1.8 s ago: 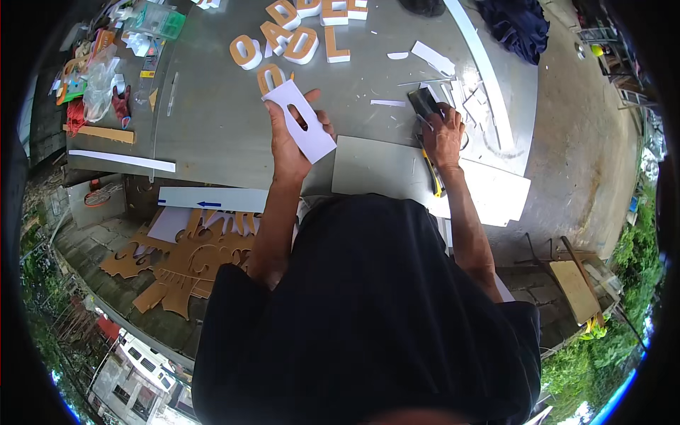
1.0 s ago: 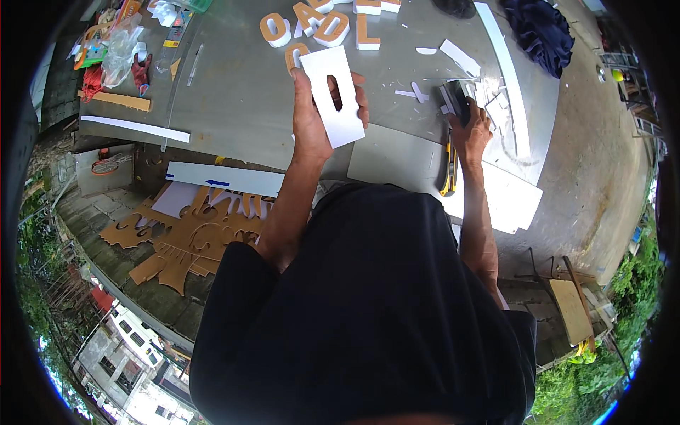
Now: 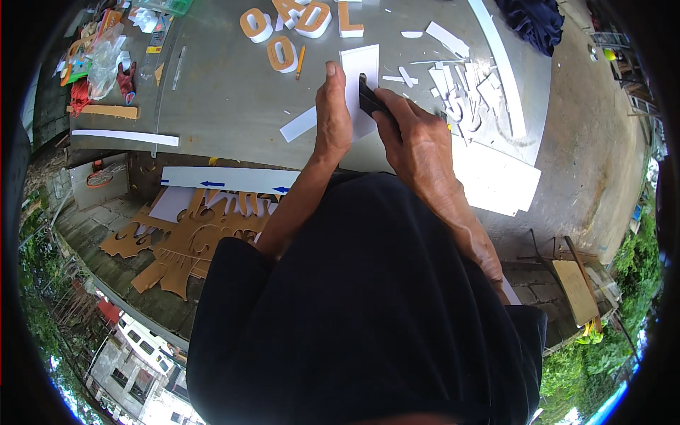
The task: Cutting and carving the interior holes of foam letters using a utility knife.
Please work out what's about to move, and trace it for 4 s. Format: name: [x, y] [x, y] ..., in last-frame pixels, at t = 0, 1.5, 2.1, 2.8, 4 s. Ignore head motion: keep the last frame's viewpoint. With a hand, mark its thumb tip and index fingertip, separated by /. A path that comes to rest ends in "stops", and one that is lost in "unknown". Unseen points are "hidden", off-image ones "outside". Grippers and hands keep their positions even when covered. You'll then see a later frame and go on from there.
white foam rectangle with oval hole: [361, 89] [383, 97] [382, 94] stops
dark folded sandpaper: [377, 105] [397, 121] [391, 120] [392, 114] [390, 112]
left hand: [320, 65]/[368, 67] [352, 72]/[364, 54] [355, 69]/[361, 51] [364, 73]/[358, 52] [353, 71]/[360, 54]
right hand: [380, 119]/[384, 100] [393, 125]/[398, 126] [389, 123]/[391, 122] [385, 112]/[394, 113] [387, 114]/[395, 113]

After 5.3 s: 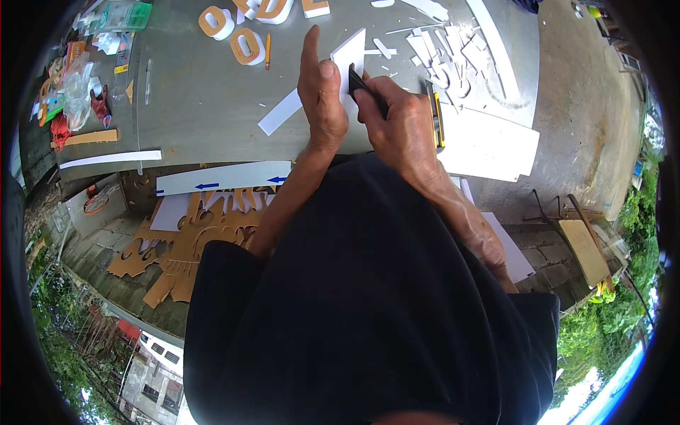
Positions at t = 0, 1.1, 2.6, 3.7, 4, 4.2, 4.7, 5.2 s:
white foam rectangle with oval hole: [351, 68] [325, 67] [366, 65] [364, 64] [364, 60] [360, 62] stops
left hand: [324, 65]/[322, 31] [277, 50]/[325, 32] [348, 67]/[342, 30] [353, 64]/[322, 30] [353, 58]/[319, 25] [339, 53]/[332, 28] [336, 59]/[327, 33] [340, 61]/[329, 35]
right hand: [359, 94]/[362, 92] [389, 105]/[386, 96] [369, 103]/[378, 90] [362, 105]/[376, 110] [365, 103]/[379, 108] [364, 104]/[378, 110] [361, 97]/[373, 98] [362, 101]/[371, 100]

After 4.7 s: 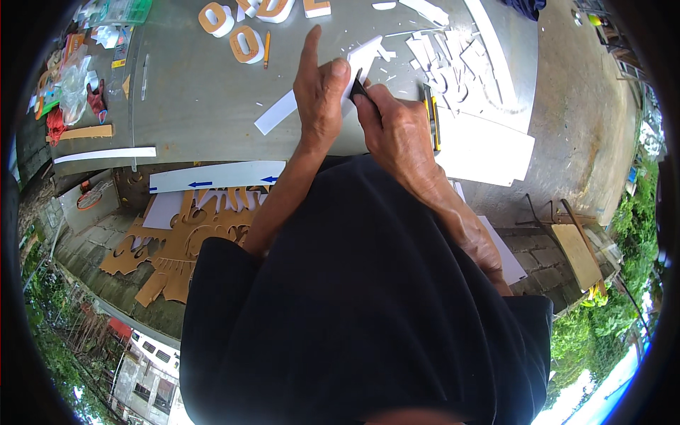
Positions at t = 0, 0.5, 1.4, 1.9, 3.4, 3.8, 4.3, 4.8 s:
white foam rectangle with oval hole: [358, 67] [361, 67] [357, 67] [349, 68] [327, 70] [340, 55] [351, 61] [355, 61]
dark folded sandpaper: [363, 97] [360, 96] [366, 96] [363, 96] [387, 106] [409, 98] [392, 95] [390, 93]
left hand: [335, 60]/[326, 33] [338, 62]/[328, 36] [341, 63]/[325, 31] [322, 62]/[327, 35] [271, 68]/[313, 10] [334, 49]/[347, 43] [328, 48]/[351, 45] [315, 45]/[366, 37]
right hand: [358, 98]/[370, 100] [359, 103]/[368, 102] [358, 98]/[365, 101] [352, 98]/[359, 101] [391, 119]/[397, 124] [414, 91]/[402, 108] [397, 92]/[391, 114] [389, 97]/[384, 112]

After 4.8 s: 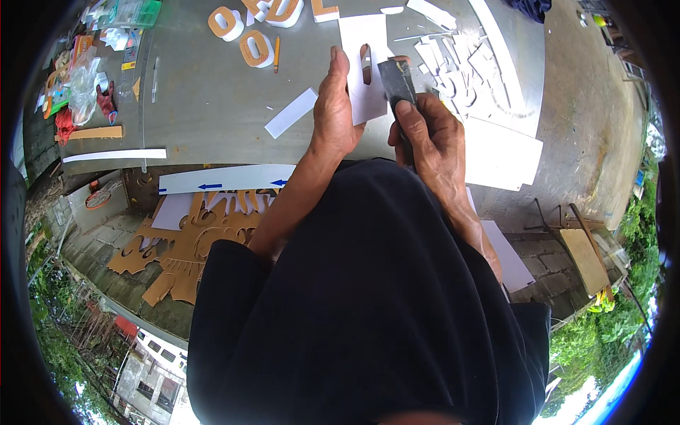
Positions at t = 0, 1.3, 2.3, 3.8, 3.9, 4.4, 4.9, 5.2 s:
white foam rectangle with oval hole: [365, 67] [376, 79] [366, 77] [346, 67] [347, 65] [352, 71] [353, 71] [364, 71]
dark folded sandpaper: [401, 99] [385, 100] [376, 103] [385, 91] [381, 94] [379, 95] [374, 98] [371, 99]
left hand: [327, 50]/[377, 43] [325, 66]/[355, 40] [322, 66]/[354, 46] [297, 56]/[351, 47] [301, 55]/[349, 45] [302, 62]/[333, 37] [304, 62]/[340, 36] [319, 67]/[334, 37]
right hand: [400, 103]/[395, 118] [383, 111]/[387, 107] [380, 113]/[391, 111] [399, 111]/[410, 113] [394, 115]/[405, 116] [392, 119]/[400, 115] [386, 122]/[395, 121] [381, 117]/[387, 115]

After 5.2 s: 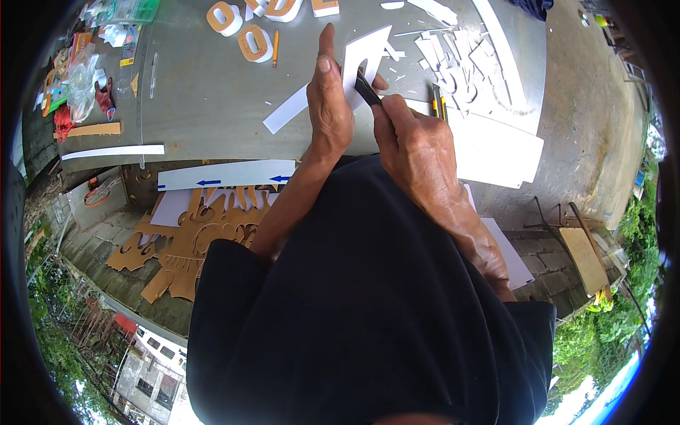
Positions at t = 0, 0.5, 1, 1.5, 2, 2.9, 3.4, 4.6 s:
white foam rectangle with oval hole: [362, 66] [375, 74] [374, 71] [381, 80] [377, 74] [378, 72] [327, 59] [340, 61]
dark folded sandpaper: [370, 93] [375, 92] [373, 92] [376, 94] [375, 90] [377, 88] [390, 112] [354, 83]
left hand: [317, 61]/[332, 31] [322, 59]/[345, 26] [325, 61]/[335, 30] [332, 69]/[338, 32] [334, 73]/[344, 36] [336, 62]/[359, 43] [297, 46]/[341, 38] [312, 65]/[333, 36]
right hand: [380, 112]/[386, 110] [378, 102]/[384, 99] [375, 105]/[383, 99] [376, 100]/[380, 98] [379, 103]/[381, 96] [384, 104]/[389, 99] [402, 128]/[412, 133] [361, 100]/[372, 101]

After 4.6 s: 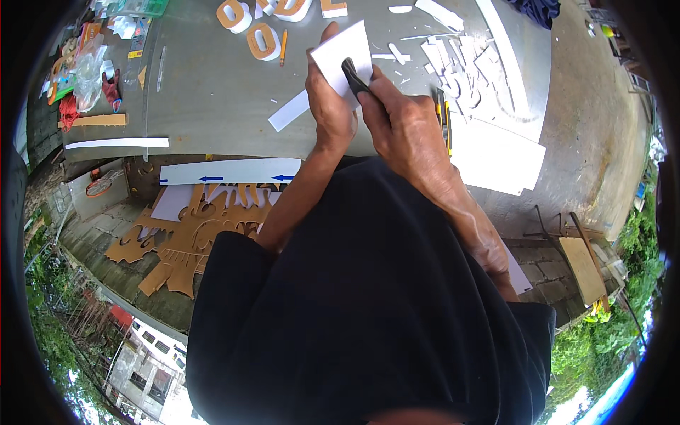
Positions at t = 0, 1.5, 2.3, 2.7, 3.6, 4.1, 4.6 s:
white foam rectangle with oval hole: [346, 64] [362, 36] [379, 47] [381, 49] [377, 48] [374, 44] [360, 42]
dark folded sandpaper: [359, 85] [392, 94] [396, 80] [390, 80] [384, 75] stops
left hand: [319, 67]/[340, 38] [309, 27]/[379, 16] [321, 36]/[395, 31] [330, 30]/[380, 23] [333, 37]/[359, 20] [318, 38]/[361, 28] [313, 29]/[359, 17]
right hand: [366, 102]/[377, 104] [395, 82]/[384, 101] [403, 90]/[412, 95] [397, 94]/[405, 96] [392, 89]/[398, 88] [387, 84]/[394, 78] [394, 90]/[408, 86]

